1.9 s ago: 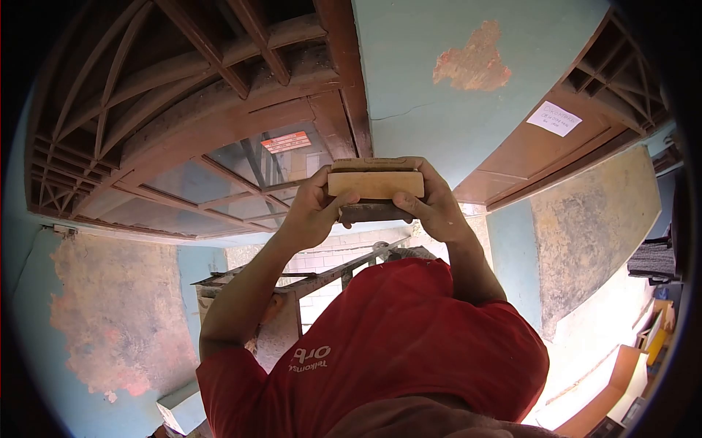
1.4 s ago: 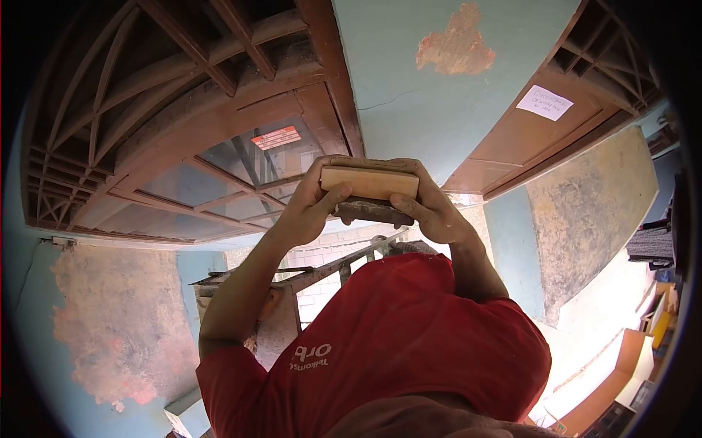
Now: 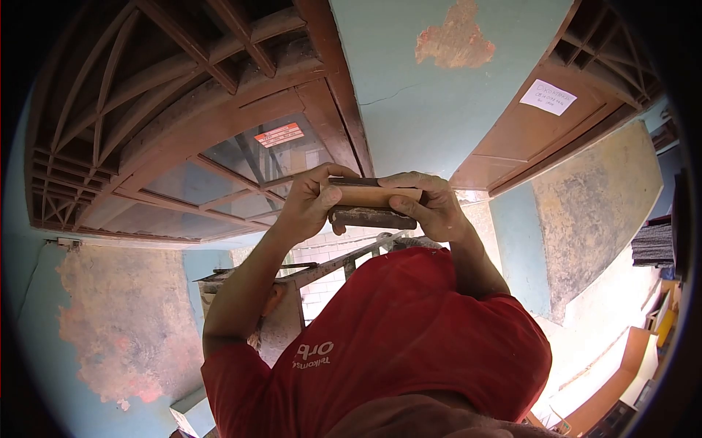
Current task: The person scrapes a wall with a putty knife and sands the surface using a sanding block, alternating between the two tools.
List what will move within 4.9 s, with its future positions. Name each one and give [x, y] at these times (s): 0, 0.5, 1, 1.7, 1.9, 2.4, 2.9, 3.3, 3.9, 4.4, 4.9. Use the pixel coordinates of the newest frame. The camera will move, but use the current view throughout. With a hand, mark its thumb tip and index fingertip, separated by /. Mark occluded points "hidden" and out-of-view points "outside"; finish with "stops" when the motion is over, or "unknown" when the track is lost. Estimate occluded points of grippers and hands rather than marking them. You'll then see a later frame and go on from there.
wooden sanding block with dark sandpaper: [372, 198] [368, 198] [380, 185] [376, 189] [374, 193] [374, 201] [374, 209] [375, 206] [368, 204] [361, 210] [374, 207]
left hand: [338, 181]/[356, 179] [345, 177]/[361, 182] [364, 215]/[366, 186] [357, 188]/[361, 175] [352, 184]/[359, 177] [355, 189]/[359, 187] [360, 204]/[364, 192] [365, 212]/[369, 194] [358, 201]/[363, 190] [349, 197]/[355, 193] [350, 187]/[355, 188]
right hand: [394, 202]/[381, 184] [394, 200]/[380, 188] [402, 187]/[405, 146] [401, 185]/[394, 162] [397, 189]/[387, 167] [390, 192]/[383, 183] [387, 208]/[382, 195] [388, 194]/[384, 195] [380, 189]/[381, 190] [374, 203]/[372, 195] [383, 215]/[380, 185]

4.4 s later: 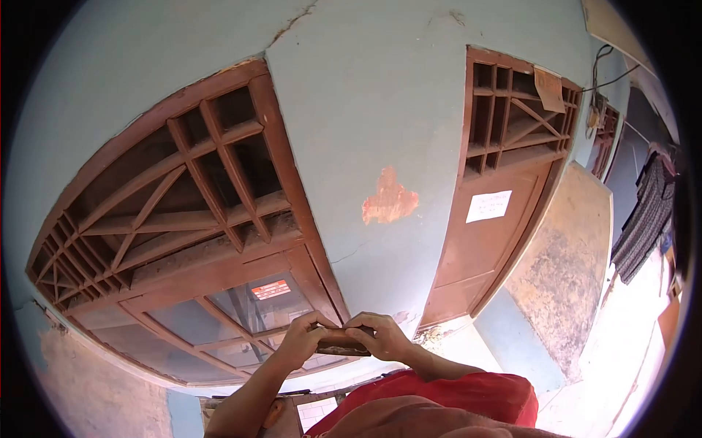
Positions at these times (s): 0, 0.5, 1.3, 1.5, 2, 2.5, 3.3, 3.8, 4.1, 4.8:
wooden sanding block with dark sandpaper: [341, 339] [350, 334] [339, 321] [347, 328] [347, 321] [350, 323] [335, 308] [331, 305] [331, 301] [396, 250]
left hand: [330, 331]/[335, 328] [330, 322]/[334, 323] [324, 316]/[326, 313] [332, 320]/[335, 316] [314, 314]/[337, 321] [338, 324]/[345, 323] [330, 322]/[329, 307] [331, 324]/[324, 302] [326, 328]/[333, 313] [358, 352]/[361, 335]
right hand: [350, 332]/[348, 327] [358, 338]/[351, 316] [366, 339]/[356, 314] [362, 342]/[353, 324] [360, 317]/[362, 313] [362, 309]/[364, 300] [357, 299]/[361, 282] [345, 307]/[352, 286] [346, 306]/[347, 293] [412, 239]/[399, 229]

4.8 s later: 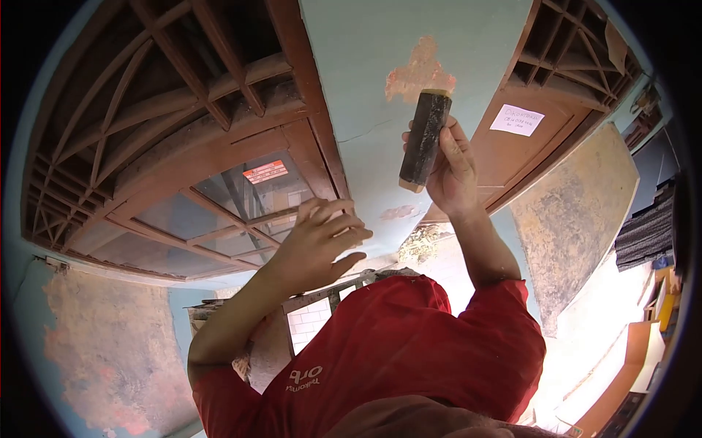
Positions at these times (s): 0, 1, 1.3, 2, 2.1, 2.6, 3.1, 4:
wooden sanding block with dark sandpaper: [424, 139] [480, 95] [446, 83] [428, 87] [420, 95] [406, 95] [405, 89] [411, 94]
left hand: [361, 257]/[367, 237] [444, 240]/[449, 220] [431, 24]/outside [525, 208]/[503, 204] [492, 230]/[488, 222] [489, 206]/[534, 258] [463, 221]/[549, 279] [476, 354]/[449, 353]
right hand: [448, 130]/[433, 114] [506, 94]/[491, 64] [430, 90]/[445, 71] [411, 95]/[417, 85] [407, 99]/[406, 90] [401, 103]/[393, 97] [408, 99]/[392, 96] [411, 112]/[399, 95]

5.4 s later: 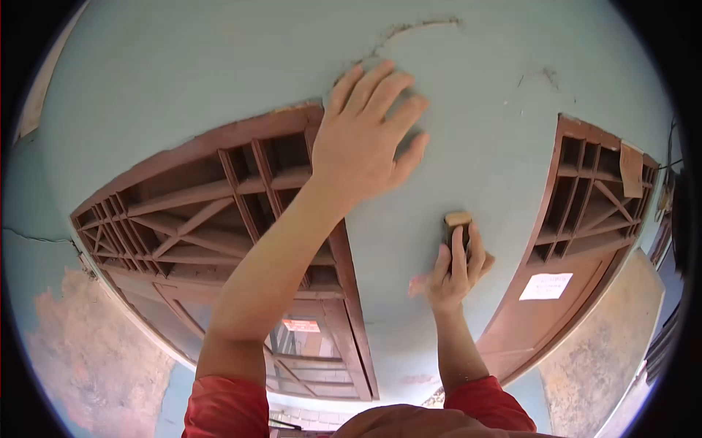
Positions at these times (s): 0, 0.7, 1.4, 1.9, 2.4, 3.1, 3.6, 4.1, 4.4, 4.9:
wooden sanding block with dark sandpaper: [457, 235] [437, 294] [460, 215] [460, 232] [435, 259] [461, 294] [477, 317] [454, 327] [465, 300] [427, 291]
left hand: [418, 137]/[418, 114] [405, 112]/[413, 86] [400, 110]/[407, 86] [405, 115]/[409, 88] [413, 126]/[422, 97] [430, 157]/[438, 122] [487, 289]/[486, 273] [459, 299]/[460, 283] [444, 227]/[443, 182] [423, 154]/[441, 126]
right hand: [444, 235]/[452, 218] [422, 307]/[439, 289] [423, 230]/[477, 204] [413, 245]/[471, 220] [387, 276]/[440, 252] [456, 304]/[481, 275] [496, 320]/[485, 285] [470, 324]/[465, 291] [465, 301]/[474, 277] [419, 293]/[433, 287]

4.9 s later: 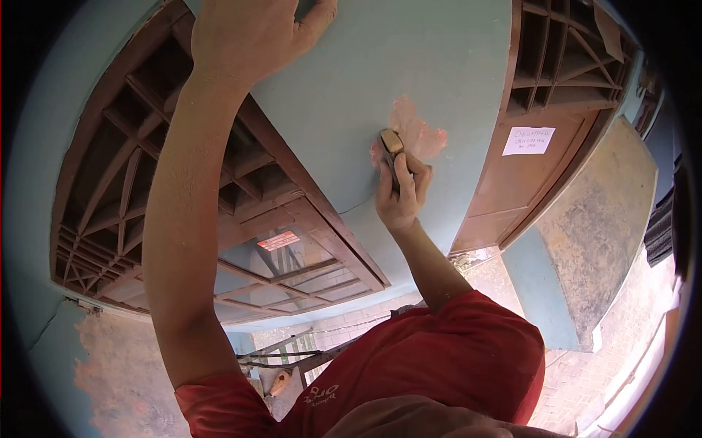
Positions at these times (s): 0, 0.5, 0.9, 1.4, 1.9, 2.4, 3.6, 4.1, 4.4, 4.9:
wooden sanding block with dark sandpaper: [394, 158] [392, 159] [386, 174] [392, 156] [404, 113] [416, 56] [391, 151] [397, 106] [386, 167] [378, 167]
right hand: [386, 163]/[399, 151] [384, 161]/[398, 150] [386, 169]/[405, 151] [386, 162]/[406, 144] [396, 122]/[422, 98] [401, 82]/[434, 51] [385, 162]/[407, 135] [391, 112]/[417, 71] [378, 173]/[404, 144] [376, 170]/[390, 144]

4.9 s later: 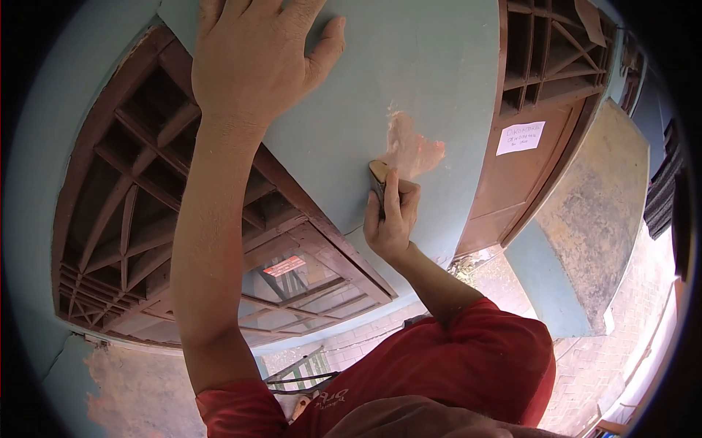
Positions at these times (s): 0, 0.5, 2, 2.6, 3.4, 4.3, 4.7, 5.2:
wooden sanding block with dark sandpaper: [380, 185] [389, 144] [386, 98] [385, 191] [377, 204] [379, 158] [379, 179] [361, 126]
right hand: [378, 188]/[390, 162] [386, 152]/[410, 119] [380, 107]/[402, 63] [381, 199]/[394, 175] [374, 210]/[385, 188] [374, 165]/[387, 136] [378, 190]/[386, 167] [367, 138]/[367, 101]

